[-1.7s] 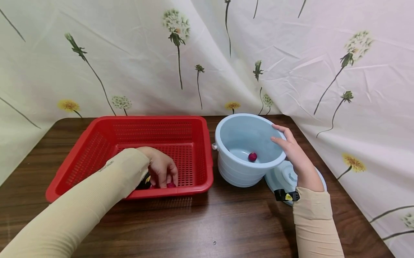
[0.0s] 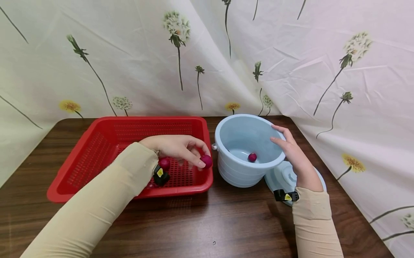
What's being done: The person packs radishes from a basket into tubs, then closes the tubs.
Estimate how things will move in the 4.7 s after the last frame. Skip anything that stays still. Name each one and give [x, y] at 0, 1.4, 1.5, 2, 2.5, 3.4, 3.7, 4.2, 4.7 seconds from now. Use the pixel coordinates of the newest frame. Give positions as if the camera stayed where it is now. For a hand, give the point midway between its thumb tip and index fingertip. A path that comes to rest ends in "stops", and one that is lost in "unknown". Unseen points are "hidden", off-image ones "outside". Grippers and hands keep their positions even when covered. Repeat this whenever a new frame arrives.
red radish: [206, 161] [241, 135] [243, 135] [246, 140] [245, 142] hidden hidden hidden hidden
left hand: [198, 162] [233, 136] [235, 136] [238, 141] [237, 142] [238, 146] [238, 145] [224, 144] [201, 144]

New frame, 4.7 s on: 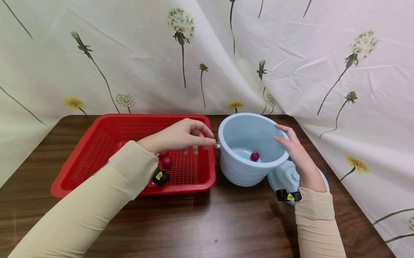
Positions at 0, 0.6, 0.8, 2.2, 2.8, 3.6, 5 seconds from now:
red radish: [163, 154] [163, 154] [163, 154] [163, 154] [162, 150] [161, 144] [197, 126]
left hand: [205, 141] [185, 142] [179, 141] [159, 145] [160, 153] [161, 144] [188, 128]

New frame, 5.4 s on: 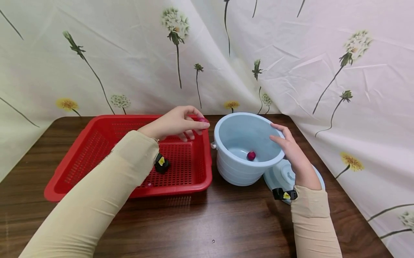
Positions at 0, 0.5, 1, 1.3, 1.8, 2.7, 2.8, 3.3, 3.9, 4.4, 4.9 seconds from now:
red radish: [203, 122] [224, 118] [240, 125] [245, 128] [244, 133] [235, 154] stops
left hand: [197, 123] [218, 120] [233, 126] [239, 128] [238, 135] [237, 136] [237, 137] [237, 134] [221, 134] [191, 133] [173, 139]

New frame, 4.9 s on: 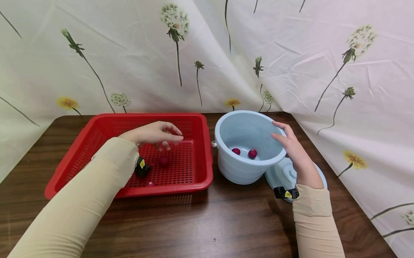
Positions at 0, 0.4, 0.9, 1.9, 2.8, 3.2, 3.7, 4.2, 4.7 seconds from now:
red radish: [141, 173] [141, 173] [141, 173] [144, 180] [158, 176] [163, 163] [176, 154] [194, 144] [210, 136]
left hand: [173, 137] [163, 143] [150, 158] [144, 178] [156, 173] [162, 163] [174, 152] [192, 141] [207, 132]

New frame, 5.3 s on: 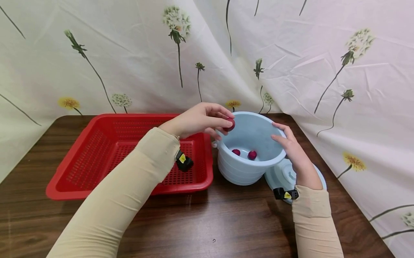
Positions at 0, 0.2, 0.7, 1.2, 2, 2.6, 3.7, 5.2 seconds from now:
red radish: [228, 125] [236, 122] [246, 121] [244, 122] [245, 157] stops
left hand: [224, 121] [230, 119] [242, 119] [241, 122] [239, 125] [240, 125] [180, 146] [160, 163]

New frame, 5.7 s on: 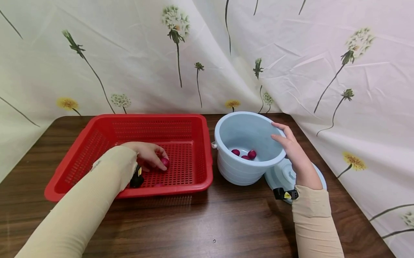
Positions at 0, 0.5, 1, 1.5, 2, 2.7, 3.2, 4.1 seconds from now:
red radish: [164, 163] [164, 163] [171, 167] [176, 168] [183, 164] [200, 148] [219, 136] [244, 129]
left hand: [159, 165] [159, 165] [165, 169] [169, 171] [176, 165] [194, 150] [212, 137] [238, 129]

